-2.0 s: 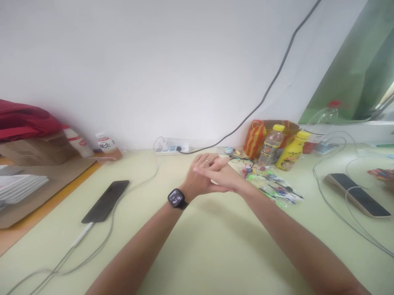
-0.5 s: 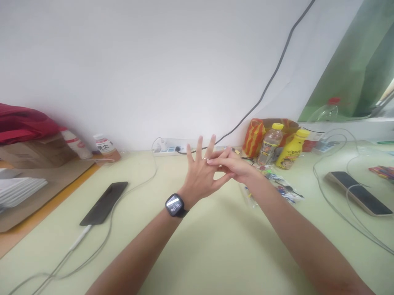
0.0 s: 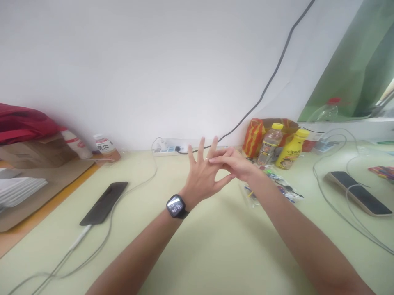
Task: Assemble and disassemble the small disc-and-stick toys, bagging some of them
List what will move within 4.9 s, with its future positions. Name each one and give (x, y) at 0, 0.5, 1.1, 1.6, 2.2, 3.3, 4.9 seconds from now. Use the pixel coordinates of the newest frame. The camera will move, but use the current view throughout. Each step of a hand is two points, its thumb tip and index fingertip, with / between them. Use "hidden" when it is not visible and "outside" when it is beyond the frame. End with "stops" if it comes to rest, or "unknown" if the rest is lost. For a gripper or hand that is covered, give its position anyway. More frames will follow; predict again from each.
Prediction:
clear plastic toy bag: hidden hidden hidden hidden (248, 172) (215, 176) (246, 157)
green toy disc: hidden hidden hidden hidden hidden (220, 179) (221, 201)
left hand: (236, 176)/(234, 150) (239, 179)/(236, 153) (235, 174)/(235, 148) (233, 173)/(233, 148) (216, 187)/(218, 177) (212, 175)/(210, 175) (207, 187)/(209, 180)
right hand: (211, 162)/(206, 160) (215, 162)/(212, 162) (212, 164)/(208, 162) (220, 148)/(216, 154) (252, 170)/(254, 170) (220, 163)/(216, 156) (239, 152)/(239, 151)

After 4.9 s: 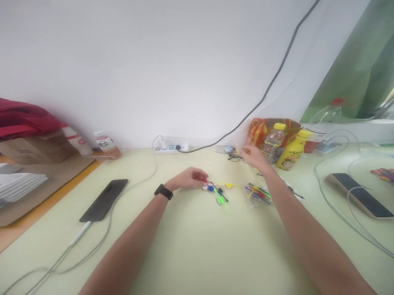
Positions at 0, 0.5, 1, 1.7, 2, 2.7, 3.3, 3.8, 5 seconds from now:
red toy disc: hidden (199, 183) (186, 170) (183, 168) (181, 170) (177, 174) stops
red toy stick: hidden (196, 180) (194, 171) (186, 166) (184, 166) (190, 173) stops
white toy disc: (206, 187) (206, 187) (206, 187) (206, 187) (206, 187) (198, 190) (186, 164) hidden hidden
white toy stick: hidden (194, 191) (194, 191) (194, 191) (194, 191) (193, 190) (186, 161) (193, 178) (193, 178)
blue toy disc: (211, 188) (211, 188) (211, 188) (211, 188) (211, 188) (211, 188) (211, 188) (211, 188) (184, 173)
blue toy stick: hidden (202, 189) (202, 189) (202, 189) (202, 189) (202, 189) (202, 189) (202, 189) (188, 161)
left hand: (207, 186)/(209, 179) (201, 188)/(202, 185) (188, 174)/(190, 171) (186, 171)/(186, 169) (187, 174)/(184, 170) (182, 175)/(181, 171) (189, 171)/(191, 166) (190, 178)/(190, 176) (186, 177)/(185, 176)
right hand: (240, 152)/(240, 150) (209, 185)/(209, 184) (200, 179)/(199, 178) (186, 171)/(185, 170) (186, 172)/(186, 173) (203, 195)/(200, 192) (188, 168)/(189, 167) (199, 176)/(199, 174) (193, 167)/(189, 168)

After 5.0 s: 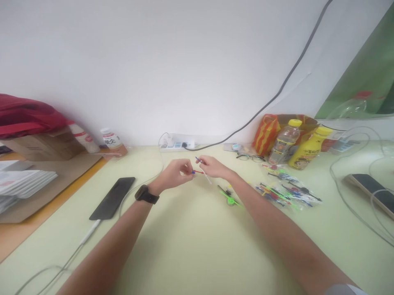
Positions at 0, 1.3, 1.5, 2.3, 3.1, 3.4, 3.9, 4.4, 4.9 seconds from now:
blue toy disc: (193, 172) (185, 175) stops
blue toy stick: (199, 160) (204, 173) stops
yellow toy disc: hidden (232, 174) (212, 164) hidden hidden (194, 181) stops
yellow toy stick: hidden hidden (211, 166) (204, 169) (205, 178) stops
black toy disc: (228, 193) (228, 193) (228, 193) (228, 193) (230, 195) (229, 188) (232, 182) (232, 181) (231, 179)
black toy stick: (222, 189) (222, 189) (222, 189) (222, 189) (224, 191) (229, 189) (232, 182) stops
left hand: (194, 176)/(193, 174) (189, 178)/(193, 166) (195, 169)/(196, 158) (196, 180)/(199, 183) (188, 181)/(193, 178) (197, 178)/(200, 178) (194, 177)/(196, 175) (190, 173)/(193, 175) (196, 177)/(199, 178)
right hand: (201, 165)/(197, 166) (233, 181)/(231, 178) (215, 166)/(212, 164) (203, 176)/(204, 172) (230, 198)/(228, 192) (233, 188)/(227, 187) (220, 163)/(226, 163) (231, 187)/(232, 181) (232, 184)/(230, 181)

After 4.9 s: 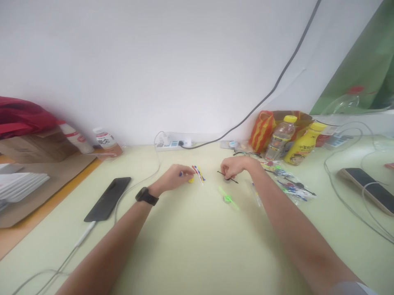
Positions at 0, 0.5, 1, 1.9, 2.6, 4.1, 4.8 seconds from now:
white toy stick: (200, 177) (200, 177) (200, 177) (200, 177) hidden (192, 177) hidden
black toy disc: (227, 177) (222, 170) (195, 163) (174, 182) hidden (177, 181) (174, 181)
black toy stick: (228, 177) (222, 171) (195, 159) (205, 177) hidden (196, 181) (189, 180)
green toy disc: (227, 198) (227, 198) (227, 198) (224, 194) (184, 182) hidden (181, 179)
green toy stick: (231, 201) (231, 201) (231, 201) (222, 191) (185, 175) (196, 172) hidden
left hand: (193, 176)/(196, 177) (192, 180)/(196, 171) (195, 168)/(197, 163) (176, 185)/(179, 177) (183, 186)/(186, 182) (186, 183)/(185, 165) (183, 184)/(187, 175)
right hand: (229, 182)/(227, 179) (223, 174)/(220, 172) (197, 165)/(195, 162) (226, 199)/(225, 195) (181, 183)/(181, 184) (196, 179)/(193, 176) (193, 174)/(188, 169)

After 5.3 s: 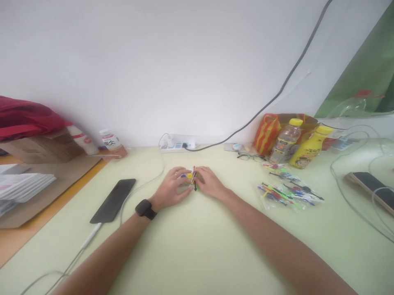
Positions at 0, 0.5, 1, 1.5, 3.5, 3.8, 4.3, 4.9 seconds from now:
black toy stick: (195, 184) (196, 183) (203, 182) (199, 185) stops
left hand: (191, 188)/(193, 185) (191, 189)/(194, 188) (196, 191)/(202, 189) (203, 197)/(205, 191) (195, 193)/(198, 192) (195, 192)/(199, 193) (195, 192)/(200, 193) (197, 194)/(196, 197)
right hand: (196, 178)/(191, 173) (196, 178)/(192, 176) (202, 175)/(198, 173) (199, 174)/(192, 172) (199, 176)/(193, 176) (200, 176)/(196, 176) (204, 176)/(194, 175) (204, 174)/(201, 174)

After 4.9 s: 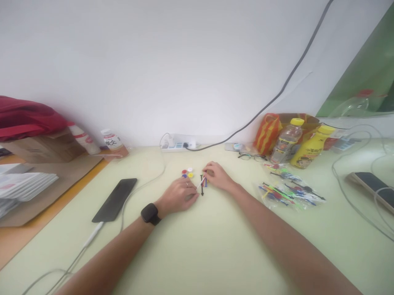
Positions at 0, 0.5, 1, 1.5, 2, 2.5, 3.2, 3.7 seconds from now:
clear plastic toy bag: (275, 195) (275, 195) (275, 195) (275, 195) (275, 195) (275, 195) (275, 195) (257, 180)
blue toy stick: (206, 182) (206, 185) (209, 184) (206, 187) (198, 188) (192, 189) stops
black toy stick: (202, 186) (202, 186) (202, 186) (203, 184) (197, 179) hidden hidden hidden
left hand: (198, 194)/(197, 197) (198, 186)/(199, 190) (198, 188)/(194, 190) (205, 199)/(206, 187) (194, 181)/(195, 166) (194, 180)/(197, 168) (199, 192)/(203, 179) (200, 186)/(203, 173)
right hand: (205, 174)/(202, 174) (205, 174)/(203, 176) (206, 172)/(204, 172) (205, 184)/(204, 180) (198, 183)/(196, 180) (196, 182)/(191, 178) (275, 175)/(282, 180) (258, 173)/(262, 178)

